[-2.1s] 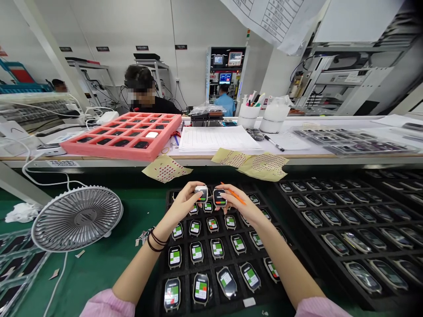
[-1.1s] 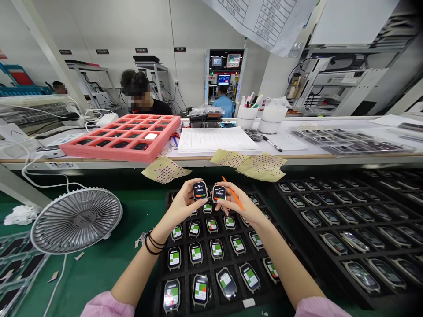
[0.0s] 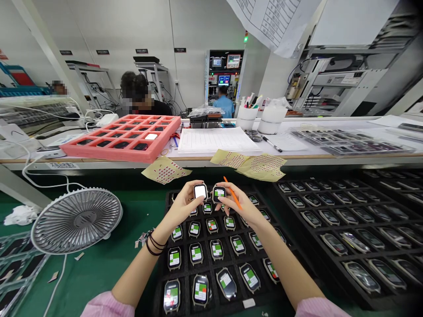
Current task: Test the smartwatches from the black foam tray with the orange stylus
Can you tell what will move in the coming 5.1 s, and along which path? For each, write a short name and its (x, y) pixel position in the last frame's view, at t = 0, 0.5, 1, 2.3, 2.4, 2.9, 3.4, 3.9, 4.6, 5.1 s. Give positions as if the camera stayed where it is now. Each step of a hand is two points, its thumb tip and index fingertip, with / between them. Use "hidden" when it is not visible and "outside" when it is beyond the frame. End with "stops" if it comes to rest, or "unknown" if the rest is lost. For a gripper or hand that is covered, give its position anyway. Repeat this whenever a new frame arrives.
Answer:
silver smartwatch body: (200, 192) (200, 200) (202, 194) (202, 197) (203, 198) (202, 198) (203, 199) (208, 206) (205, 199) (202, 194)
silver smartwatch body: (219, 194) (223, 199) (221, 197) (219, 197) (218, 198) (218, 199) (218, 200) (218, 204) (221, 198) (219, 192)
left hand: (205, 195)/(203, 183) (203, 191)/(205, 193) (205, 194)/(205, 185) (208, 199)/(207, 190) (209, 199)/(207, 191) (205, 194)/(207, 190) (206, 195)/(207, 191) (212, 199)/(213, 197) (206, 193)/(208, 190) (204, 193)/(205, 185)
right hand: (219, 197)/(217, 187) (222, 190)/(219, 191) (218, 196)/(217, 190) (219, 195)/(215, 190) (219, 194)/(215, 191) (219, 194)/(215, 191) (218, 195)/(214, 192) (215, 197)/(212, 195) (220, 193)/(216, 190) (219, 196)/(217, 185)

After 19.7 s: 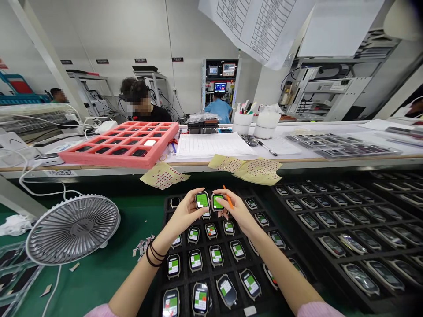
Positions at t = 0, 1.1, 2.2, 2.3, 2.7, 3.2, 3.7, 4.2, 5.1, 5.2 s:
left hand: (208, 208)/(205, 190) (212, 208)/(209, 195) (200, 200)/(202, 186) (201, 200)/(202, 186) (202, 200)/(201, 185) (199, 198)/(201, 185) (200, 199)/(201, 185) (201, 199)/(203, 186) (206, 202)/(207, 192) (205, 201)/(208, 193)

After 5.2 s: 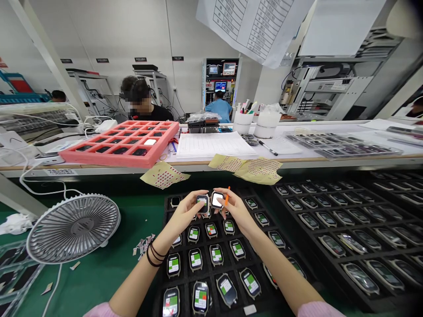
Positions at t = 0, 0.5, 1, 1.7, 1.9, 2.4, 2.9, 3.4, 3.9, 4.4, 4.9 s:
silver smartwatch body: (203, 203) (205, 207) (210, 213) (205, 201) (205, 201) (204, 203) (204, 203) (204, 201) (202, 206) (201, 206) (201, 202)
silver smartwatch body: (217, 200) (218, 201) (217, 209) (219, 197) stops
left hand: (206, 201)/(208, 193) (209, 202)/(212, 197) (216, 207)/(218, 205) (207, 204)/(206, 188) (206, 202)/(206, 187) (205, 199)/(209, 190) (203, 197)/(209, 192) (207, 205)/(206, 188) (204, 198)/(208, 195) (205, 199)/(207, 196) (207, 206)/(207, 194)
right hand: (217, 198)/(214, 191) (216, 199)/(213, 192) (211, 203)/(208, 200) (219, 195)/(216, 188) stops

